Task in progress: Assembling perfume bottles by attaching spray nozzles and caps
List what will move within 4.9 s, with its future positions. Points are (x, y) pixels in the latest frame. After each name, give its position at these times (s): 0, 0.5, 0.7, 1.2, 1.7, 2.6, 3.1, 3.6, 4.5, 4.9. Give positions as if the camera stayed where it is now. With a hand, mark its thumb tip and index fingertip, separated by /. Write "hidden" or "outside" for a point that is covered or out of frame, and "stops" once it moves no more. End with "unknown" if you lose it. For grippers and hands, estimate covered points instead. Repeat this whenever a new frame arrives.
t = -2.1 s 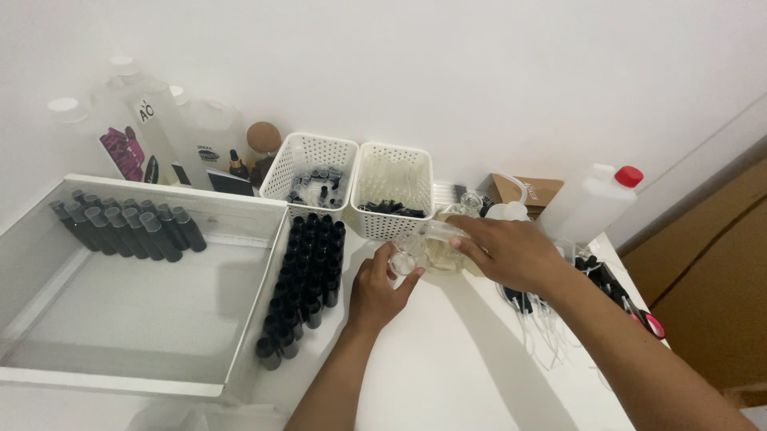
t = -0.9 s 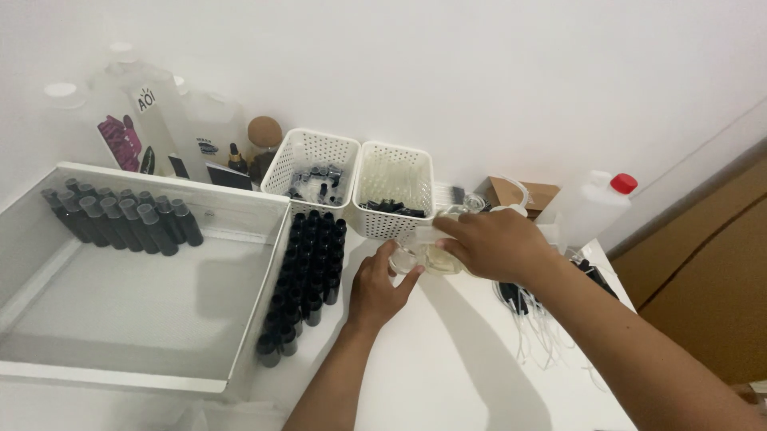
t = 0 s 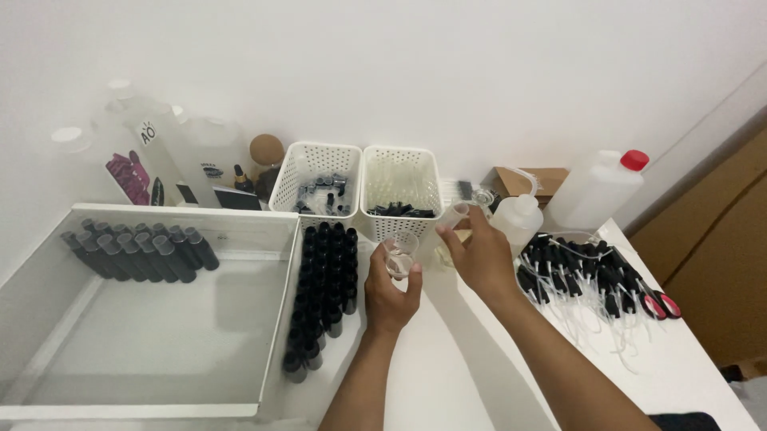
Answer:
clear plastic measuring cylinder: (451, 225) (433, 230) stops
small glass beaker: (399, 254) (408, 259) (431, 265) (481, 251) (479, 259) (487, 257) (489, 256) (491, 257) (488, 253) (485, 253)
small black perfume bottle: (294, 366) (294, 366) (294, 366) (294, 366) (289, 358) (413, 271) (399, 208) (392, 209) (406, 209) (404, 208)
left hand: (417, 263)/(387, 240) (427, 267)/(398, 242) (445, 275)/(418, 251) (433, 270)/(428, 246) (312, 369)/(294, 344) (423, 269)/(400, 246) (403, 192)/(399, 181) (398, 205)/(396, 188) (413, 206)/(403, 197) (409, 207)/(402, 197)
right hand: (436, 228)/(458, 213) (435, 262)/(448, 236) (425, 287)/(436, 248) (473, 267)/(478, 234) (465, 279)/(466, 248) (476, 272)/(473, 244) (483, 272)/(484, 236) (482, 270)/(478, 243) stops

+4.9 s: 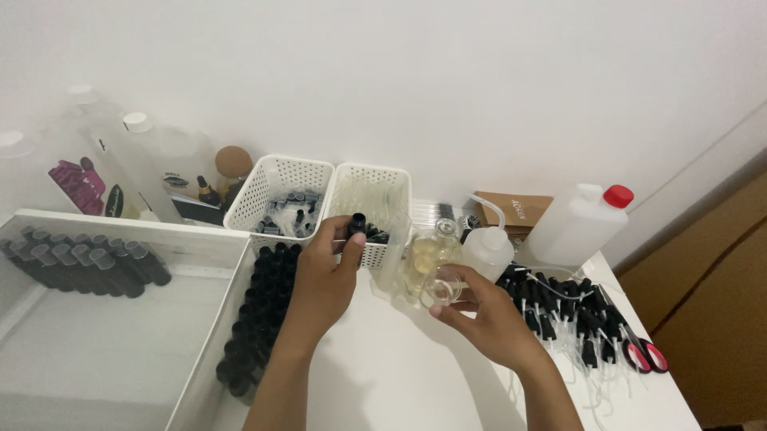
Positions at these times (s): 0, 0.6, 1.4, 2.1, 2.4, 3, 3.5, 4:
small glass beaker: (445, 290) (438, 292) (452, 217) (427, 204) (420, 203) (411, 201) (406, 199) (405, 200)
small black perfume bottle: (355, 236) (360, 236) (390, 237) (392, 238) (390, 237) (382, 235) stops
left hand: (359, 236)/(357, 223) (361, 236)/(361, 218) (393, 246)/(390, 216) (397, 244)/(397, 217) (394, 244)/(395, 217) (388, 242)/(388, 215) stops
right hand: (434, 307)/(436, 275) (424, 306)/(427, 277) (455, 239)/(462, 189) (431, 227)/(425, 178) (428, 221)/(416, 175) (419, 220)/(403, 174) stops

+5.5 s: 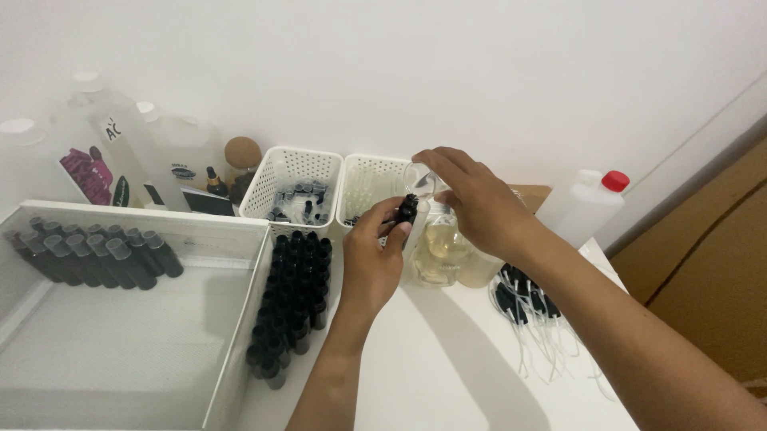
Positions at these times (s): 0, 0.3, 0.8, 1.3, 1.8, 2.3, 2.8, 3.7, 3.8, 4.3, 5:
small glass beaker: (423, 182) (423, 181) (421, 181) (419, 182) (417, 183) (417, 183) (413, 183) (413, 185) (417, 188) (496, 342) (508, 388)
small black perfume bottle: (404, 215) (404, 215) (402, 215) (401, 214) (400, 214) (400, 214) (399, 215) (399, 217) (401, 218) (385, 209) (389, 212)
left hand: (405, 225)/(403, 199) (405, 224)/(402, 199) (404, 223)/(402, 199) (402, 225)/(401, 200) (402, 224)/(401, 199) (402, 225)/(400, 200) (401, 224)/(399, 200) (401, 224)/(399, 201) (401, 223)/(400, 201) (387, 215)/(377, 193) (391, 219)/(380, 197)
right hand: (438, 194)/(415, 157) (440, 195)/(415, 158) (442, 196)/(413, 159) (441, 193)/(410, 157) (442, 194)/(411, 160) (444, 197)/(414, 163) (448, 196)/(410, 164) (464, 203)/(400, 169) (458, 188)/(399, 165) (488, 365)/(484, 326) (516, 312)/(509, 301)

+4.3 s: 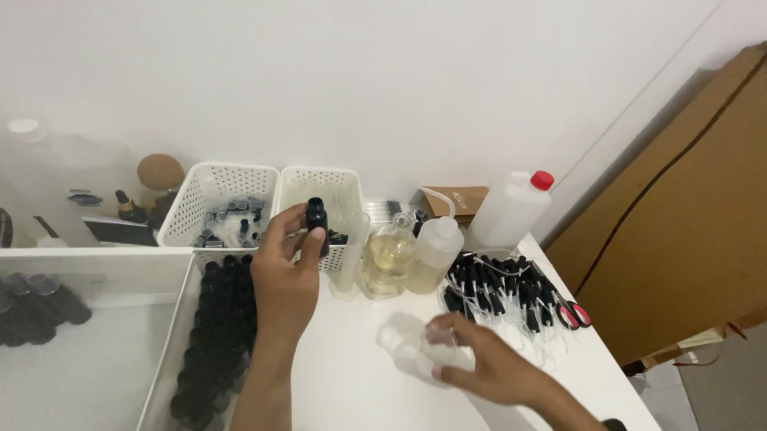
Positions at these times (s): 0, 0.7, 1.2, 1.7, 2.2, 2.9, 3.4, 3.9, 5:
small glass beaker: (441, 348) (455, 393) (455, 393) (455, 393) (455, 393) (455, 393) (455, 393) hidden hidden
small black perfume bottle: (316, 225) (321, 227) (317, 227) (325, 227) (322, 227) (327, 229) (329, 240) (324, 239) (346, 250)
black spray nozzle with dip tube: hidden (451, 302) (449, 297) (510, 191) (440, 163) (373, 197) (353, 217) (339, 219) (360, 231)
left hand: (317, 231)/(307, 208) (324, 235)/(311, 212) (321, 235)/(309, 212) (328, 234)/(321, 211) (326, 234)/(319, 209) (331, 233)/(327, 208) (338, 244)/(332, 208) (323, 231)/(338, 226) (339, 236)/(361, 241)
right hand: (435, 373)/(428, 334) (461, 313)/(454, 303) (449, 311)/(451, 288) (504, 194)/(511, 181) (427, 169)/(445, 157) (368, 213)/(377, 180) (347, 226)/(347, 189) (349, 255)/(345, 218) (347, 247)/(345, 234)

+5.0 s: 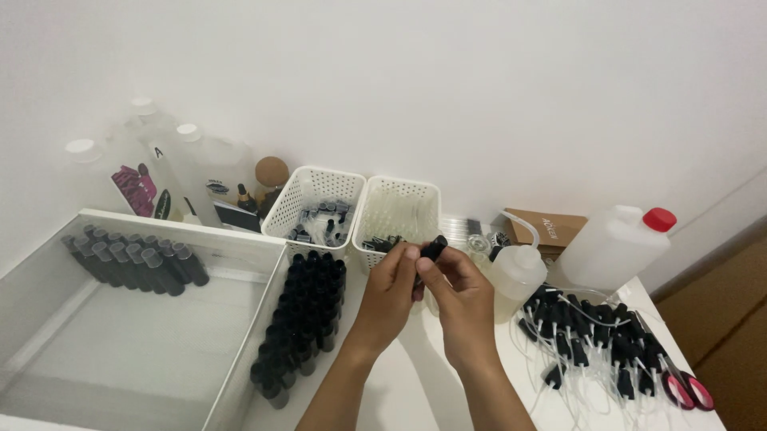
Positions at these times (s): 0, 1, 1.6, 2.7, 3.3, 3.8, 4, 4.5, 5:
small black perfume bottle: (419, 263) (411, 263) (408, 262) (420, 267) (427, 272) (419, 268) (423, 274) (422, 276) (429, 289)
black spray nozzle with dip tube: (435, 247) (435, 241) (420, 238) (435, 246) (441, 249) (432, 244) (440, 247) (437, 248) (451, 249)
left hand: (414, 249)/(435, 257) (423, 254)/(428, 247) (401, 240)/(412, 257) (414, 245)/(417, 276) (421, 248)/(446, 261) (411, 243)/(438, 252) (420, 246)/(445, 245) (419, 244)/(448, 258) (438, 273)/(442, 282)
right hand: (421, 260)/(420, 247) (444, 253)/(433, 231) (435, 256)/(427, 229) (430, 263)/(417, 239) (432, 264)/(437, 257) (433, 263)/(420, 247) (432, 265)/(426, 241) (430, 263)/(424, 258) (444, 257)/(434, 257)

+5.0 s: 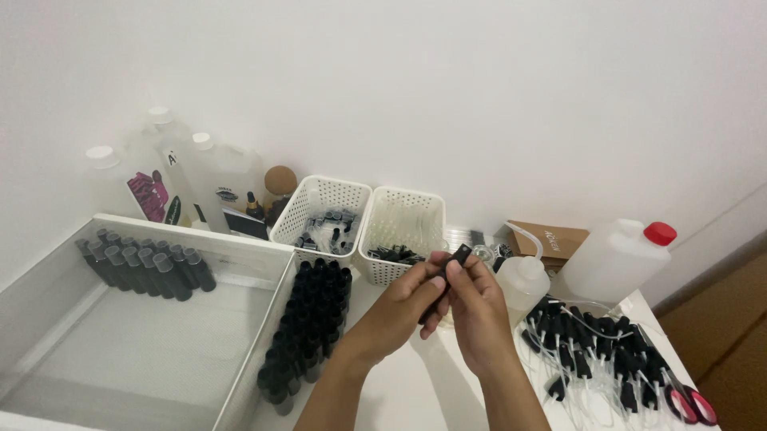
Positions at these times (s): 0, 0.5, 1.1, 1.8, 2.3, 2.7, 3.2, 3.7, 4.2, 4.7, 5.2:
small black perfume bottle: (436, 296) (439, 291) (461, 269) (486, 260) (490, 259) (459, 272) (443, 271) (468, 304) (493, 292) (464, 313) (207, 284)
black spray nozzle with dip tube: (458, 257) (461, 258) (481, 250) (484, 217) (490, 217) (454, 225) (435, 232) (465, 264) (491, 261) (451, 287) (198, 259)
small clear cap: hidden hidden hidden hidden hidden (402, 185) (432, 216) (465, 260) (491, 257) (448, 282) (197, 255)
left hand: (445, 280)/(449, 290) (443, 285)/(450, 298) (462, 281)/(454, 259) (319, 228)/(321, 226) (317, 221)/(321, 215) (406, 180)/(397, 163) (433, 221)/(433, 208) (473, 269)/(463, 237) (463, 237)/(469, 241) (457, 298)/(445, 289) (205, 269)/(200, 270)
right hand: (451, 265)/(441, 265) (458, 268)/(433, 265) (473, 258)/(452, 242) (489, 263)/(511, 243) (491, 263)/(489, 254) (460, 276)/(467, 265) (445, 281)/(460, 270) (456, 291)/(457, 251) (474, 263)/(480, 256) (430, 307)/(456, 236) (467, 300)/(489, 236)

